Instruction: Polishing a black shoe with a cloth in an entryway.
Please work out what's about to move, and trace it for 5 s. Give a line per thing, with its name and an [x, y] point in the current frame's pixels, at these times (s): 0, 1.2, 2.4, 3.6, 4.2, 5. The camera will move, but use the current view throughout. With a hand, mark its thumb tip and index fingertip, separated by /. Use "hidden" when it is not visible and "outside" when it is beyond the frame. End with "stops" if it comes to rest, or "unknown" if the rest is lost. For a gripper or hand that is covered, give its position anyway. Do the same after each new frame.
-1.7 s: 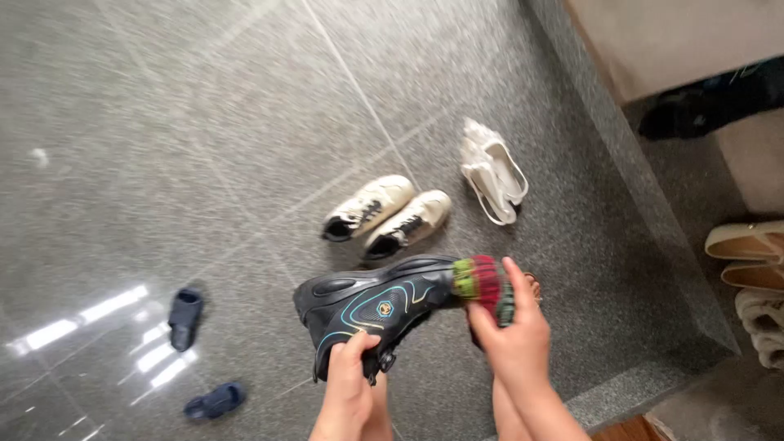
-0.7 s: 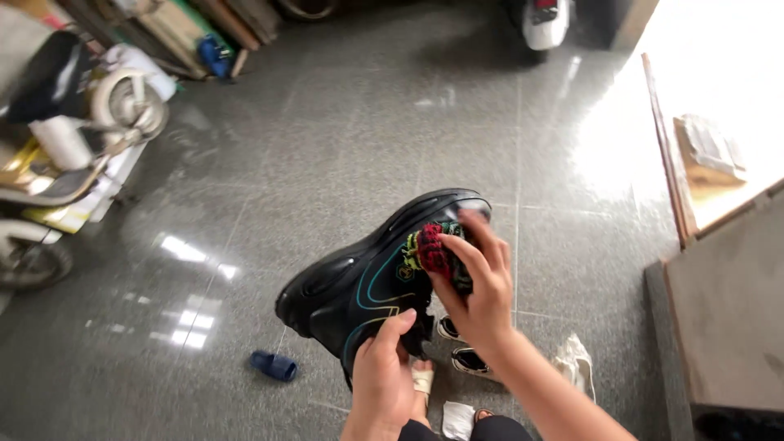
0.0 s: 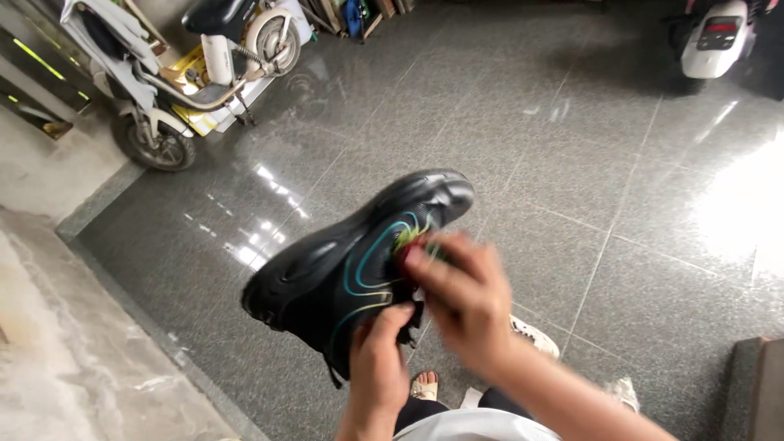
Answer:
black sneaker with blue and yellow lines: [353, 269] [374, 276] [372, 285] [378, 293] [379, 287] [377, 268]
red and green knitted cloth: [414, 254] [424, 323] [511, 260] [477, 290] [466, 289] [436, 298]
left hand: [406, 323]/[413, 307] [355, 306]/[398, 295] [414, 322]/[419, 317] [420, 330]/[426, 319] [426, 324]/[434, 314] [408, 308]/[410, 303]
right hand: [427, 286]/[413, 256] [422, 356]/[429, 300] [504, 259]/[507, 230] [465, 302]/[455, 268] [457, 302]/[449, 262] [434, 322]/[429, 281]

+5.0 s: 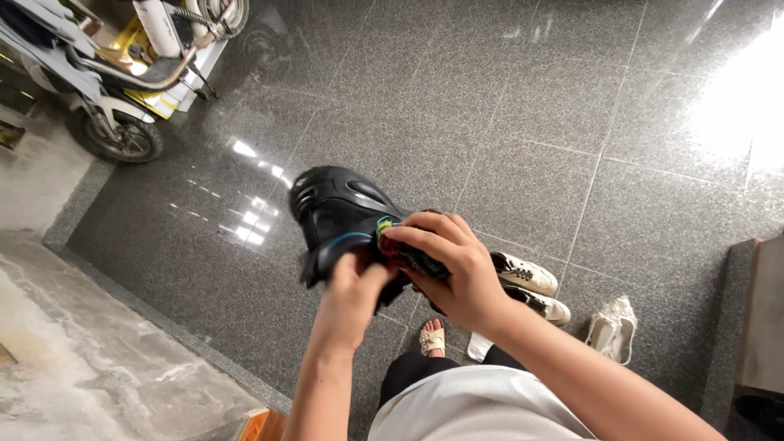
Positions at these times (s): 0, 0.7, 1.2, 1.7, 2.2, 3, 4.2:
black sneaker with blue and yellow lines: [348, 227] [297, 219] [225, 254] [210, 284] [244, 296] [245, 288] [242, 304]
red and green knitted cloth: [404, 249] [332, 264] [247, 280] [245, 321] [256, 269] [297, 241] [253, 241]
left hand: [386, 262]/[388, 256] [253, 250]/[305, 232] [182, 320]/[246, 273] [177, 358]/[235, 302] [261, 312]/[278, 304] [249, 307]/[244, 290] [213, 334]/[195, 304]
right hand: [407, 273]/[392, 233] [341, 302]/[319, 268] [271, 310]/[219, 283] [268, 342]/[205, 321] [268, 285]/[219, 249] [306, 259]/[272, 225] [276, 258]/[214, 218]

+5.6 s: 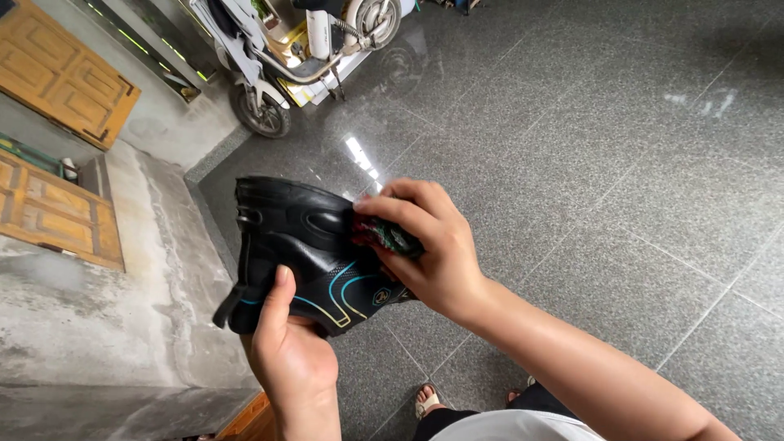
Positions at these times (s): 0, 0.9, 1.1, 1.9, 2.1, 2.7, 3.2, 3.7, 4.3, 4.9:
black sneaker with blue and yellow lines: [312, 254] [311, 252] [306, 256] [294, 248] [314, 248] [328, 255] [310, 270] [309, 276] [323, 268] [363, 275]
red and green knitted cloth: [385, 234] [394, 241] [426, 244] [443, 239] [388, 247] [384, 268] [396, 226] [411, 241] [394, 275] [364, 240]
left hand: [279, 271]/[277, 240] [271, 269]/[267, 245] [245, 274]/[247, 245] [220, 290]/[255, 250] [248, 286]/[288, 255] [260, 295]/[298, 264] [264, 307]/[303, 277] [268, 305]/[289, 273] [266, 299]/[295, 260] [326, 281]/[365, 256]
right hand: [378, 247]/[365, 205] [394, 259]/[377, 217] [425, 262]/[416, 228] [437, 243]/[441, 208] [390, 267]/[384, 228] [390, 289]/[381, 249] [394, 233]/[392, 201] [404, 245]/[400, 213] [385, 286]/[375, 250] [362, 257]/[344, 215]

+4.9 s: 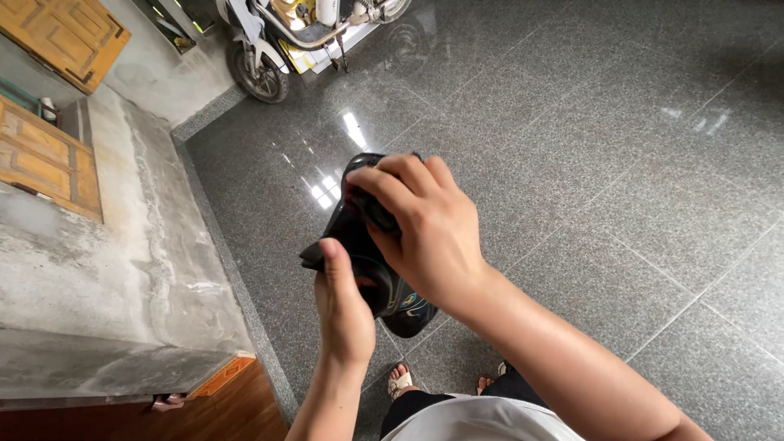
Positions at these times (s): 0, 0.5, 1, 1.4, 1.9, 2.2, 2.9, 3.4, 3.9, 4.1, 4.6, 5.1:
black sneaker with blue and yellow lines: [363, 245] [346, 208] [310, 228] [316, 243] [310, 250] [306, 251] [329, 257] [311, 254] [313, 224] [349, 251] [341, 256] [391, 294]
red and green knitted cloth: [374, 208] [351, 255] [316, 282] [316, 312] [322, 226] [371, 265] [354, 173] [390, 272] [380, 257] [359, 203] [363, 240] [391, 250]
left hand: [327, 246]/[364, 227] [277, 257]/[342, 217] [266, 304]/[327, 246] [242, 305]/[305, 258] [318, 258]/[327, 257] [278, 265]/[289, 256] [309, 255]/[325, 253] [268, 255]/[280, 243] [297, 242]/[311, 242] [369, 262]/[372, 262] [372, 272]/[364, 264] [380, 306]/[372, 309]
right hand: [367, 225]/[358, 178] [343, 269]/[330, 223] [314, 286]/[285, 251] [324, 340]/[296, 306] [330, 234]/[303, 200] [370, 271]/[357, 247] [343, 171]/[340, 133] [393, 273]/[383, 247] [369, 254]/[367, 222] [347, 200]/[340, 168] [359, 245]/[344, 213] [381, 255]/[364, 232]

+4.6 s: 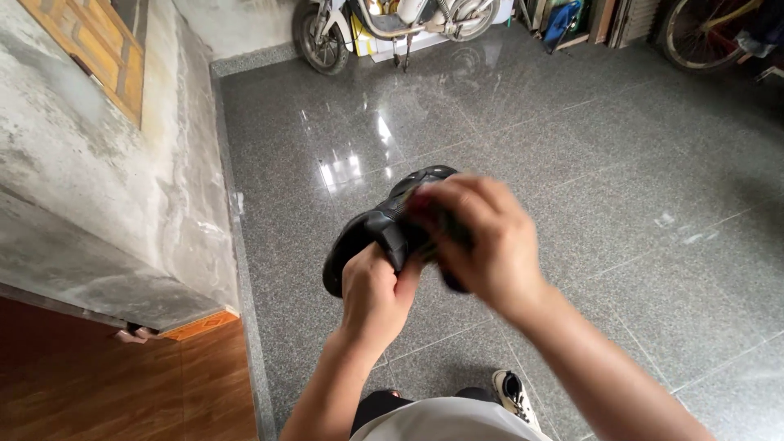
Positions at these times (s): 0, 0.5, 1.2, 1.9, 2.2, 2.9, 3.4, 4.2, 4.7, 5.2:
black sneaker with blue and yellow lines: [392, 230] [423, 283] [387, 320] [389, 288] [386, 253] [384, 252] [382, 269] [400, 246] [351, 174] [352, 182]
red and green knitted cloth: [437, 220] [449, 239] [395, 259] [432, 260] [389, 306] [415, 292] [435, 265] [445, 245] [398, 282] [416, 218]
left hand: [419, 255]/[414, 246] [411, 291]/[397, 292] [342, 209]/[363, 252] [318, 192]/[352, 251] [339, 184]/[353, 246] [331, 184]/[337, 238] [351, 191]/[363, 227] [400, 276]/[385, 245] [373, 239]/[309, 197] [363, 252]/[330, 221]
right hand: [429, 225]/[428, 188] [438, 241]/[426, 213] [395, 266]/[383, 228] [434, 281]/[422, 239] [393, 314]/[383, 278] [416, 320]/[404, 284] [423, 267]/[407, 242] [441, 261]/[425, 226] [391, 301]/[381, 263] [408, 226]/[405, 196]

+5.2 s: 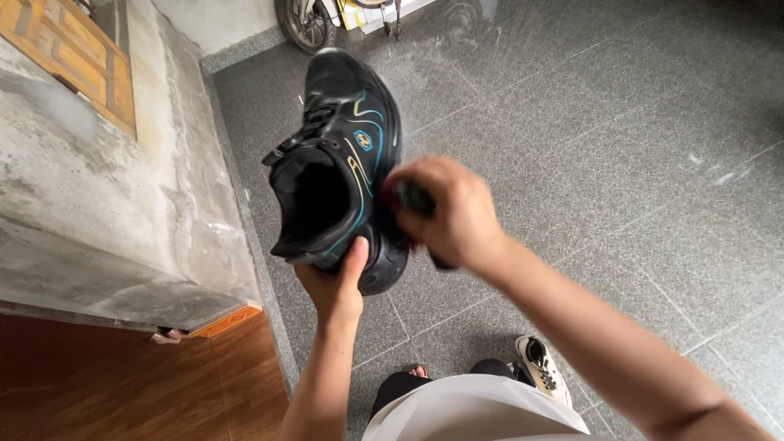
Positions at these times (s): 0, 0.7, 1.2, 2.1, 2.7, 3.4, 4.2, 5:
black sneaker with blue and yellow lines: [343, 172] [351, 174] [307, 167] [335, 156] [368, 160] [373, 162] [394, 191] [410, 198]
red and green knitted cloth: [409, 202] [422, 185] [418, 252] [418, 241] [419, 238] [439, 216] [486, 153] [451, 201]
left hand: [361, 242]/[327, 213] [362, 223]/[318, 197] [328, 200]/[291, 188] [361, 211]/[316, 186] [342, 242]/[330, 197] [343, 252]/[329, 212] [373, 280]/[359, 218] [379, 282]/[372, 228]
right hand: [402, 212]/[395, 181] [414, 195]/[407, 162] [410, 268]/[401, 236] [422, 247]/[400, 210] [414, 268]/[403, 234] [434, 227]/[429, 200] [472, 156]/[481, 120] [448, 221]/[445, 177]

